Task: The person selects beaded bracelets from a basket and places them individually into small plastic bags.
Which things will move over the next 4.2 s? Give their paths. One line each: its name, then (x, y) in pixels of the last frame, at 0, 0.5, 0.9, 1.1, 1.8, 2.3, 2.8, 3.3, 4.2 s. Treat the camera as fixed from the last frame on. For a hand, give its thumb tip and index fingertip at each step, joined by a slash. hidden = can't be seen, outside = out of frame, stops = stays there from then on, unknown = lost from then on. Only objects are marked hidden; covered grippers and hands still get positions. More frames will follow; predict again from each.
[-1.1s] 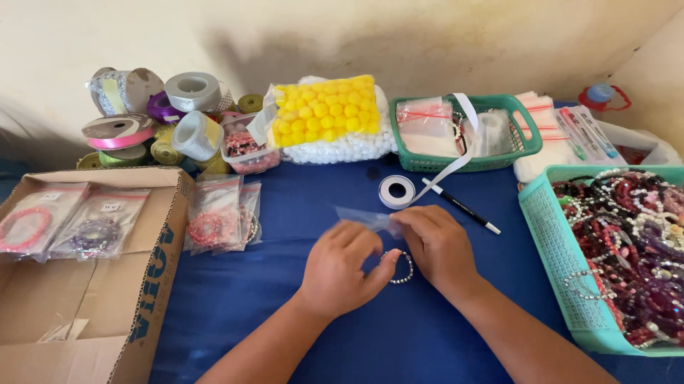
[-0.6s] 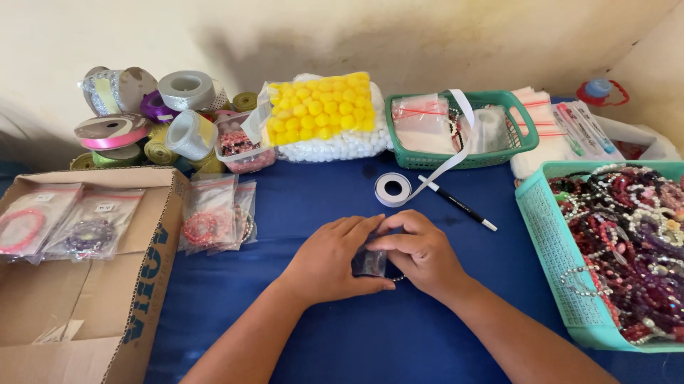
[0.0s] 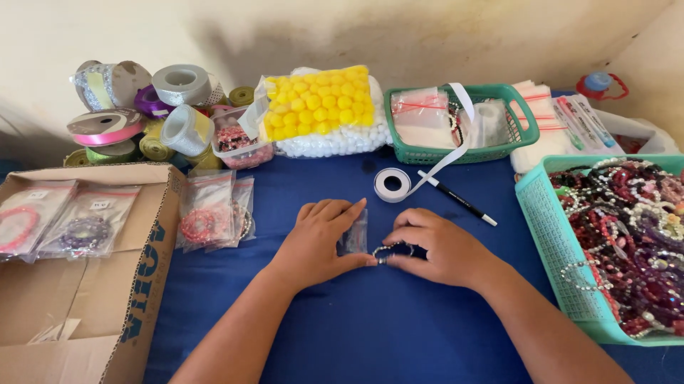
small clear zip bag: (354, 235) (363, 245) (364, 245) (368, 246) (365, 244) (369, 245) (372, 253) (370, 273) (352, 244)
silver and dark beaded bracelet: (393, 253) (382, 245) (380, 246) (369, 243) (364, 235) (368, 252) (371, 273) (368, 286) (342, 264)
left hand: (373, 265)/(361, 200) (385, 276)/(374, 210) (385, 280)/(374, 211) (386, 279)/(376, 212) (356, 219)/(377, 200) (364, 218)/(371, 206) (355, 216)/(359, 219) (371, 231)/(374, 234) (342, 207)/(343, 209)
right hand: (393, 273)/(385, 246) (381, 235)/(383, 227) (401, 261)/(395, 229) (386, 253)/(383, 237) (390, 233)/(386, 203) (400, 213)/(394, 214) (395, 223)/(388, 219) (382, 235)/(377, 235) (380, 229)/(377, 218)

